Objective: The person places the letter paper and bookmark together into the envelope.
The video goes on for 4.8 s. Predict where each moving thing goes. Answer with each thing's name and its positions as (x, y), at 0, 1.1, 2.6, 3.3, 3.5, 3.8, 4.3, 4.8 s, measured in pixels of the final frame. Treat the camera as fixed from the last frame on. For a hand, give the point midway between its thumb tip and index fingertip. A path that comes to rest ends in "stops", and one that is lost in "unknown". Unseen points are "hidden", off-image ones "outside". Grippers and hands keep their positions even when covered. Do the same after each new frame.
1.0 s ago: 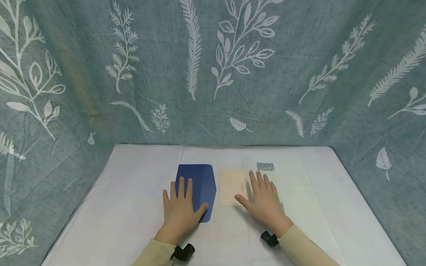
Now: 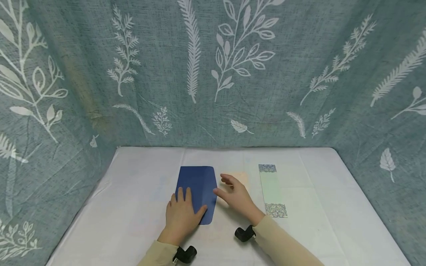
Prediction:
left hand: (190, 194) (189, 196) (187, 196) (184, 202) stops
right hand: (209, 180) (202, 192) (194, 187) (194, 186) (195, 186) (195, 186) (198, 185) (223, 175)

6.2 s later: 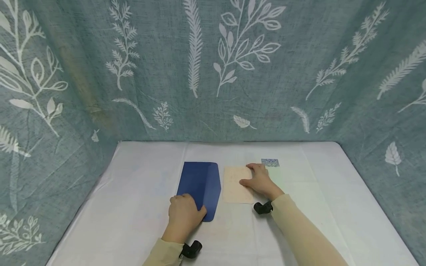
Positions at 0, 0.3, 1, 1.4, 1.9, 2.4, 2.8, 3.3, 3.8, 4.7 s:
cream letter paper: (238, 185) (238, 186) (238, 186) (238, 185) (237, 185) (241, 183) (237, 184) (225, 185) (220, 186) (217, 186)
right hand: (234, 172) (234, 172) (236, 173) (237, 172) (238, 169) (245, 166) (241, 166) (230, 165) (225, 172) (220, 174)

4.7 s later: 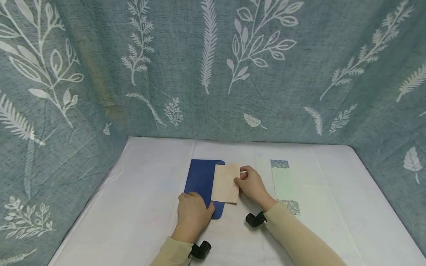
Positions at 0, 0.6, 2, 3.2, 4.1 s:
cream letter paper: (226, 183) (220, 186) (217, 183) stops
right hand: (228, 173) (222, 174) (217, 176) (207, 177) (219, 174)

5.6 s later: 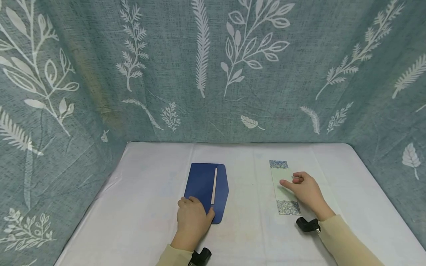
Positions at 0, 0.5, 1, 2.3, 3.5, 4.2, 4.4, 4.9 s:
pale green bookmark with patterned ends: (283, 186) (283, 186) (284, 186) (282, 188) (275, 174) (256, 176) (251, 175) (238, 178)
right hand: (276, 176) (276, 180) (273, 182) (276, 180) (272, 169) (253, 173) (248, 174) (236, 176)

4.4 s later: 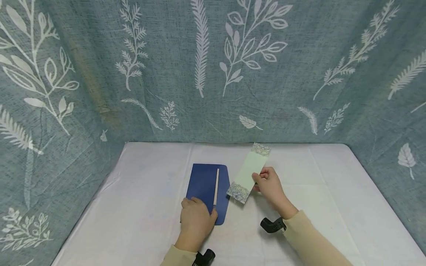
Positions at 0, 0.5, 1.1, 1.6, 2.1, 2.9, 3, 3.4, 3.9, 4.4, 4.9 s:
pale green bookmark with patterned ends: (248, 174) (236, 177) (232, 180) (228, 186) (227, 189) (224, 192) (224, 192) (223, 192) (220, 191) stops
right hand: (246, 173) (234, 175) (230, 178) (226, 182) (224, 181) (221, 181) (221, 181) (221, 180) (218, 181) (216, 182) (214, 181)

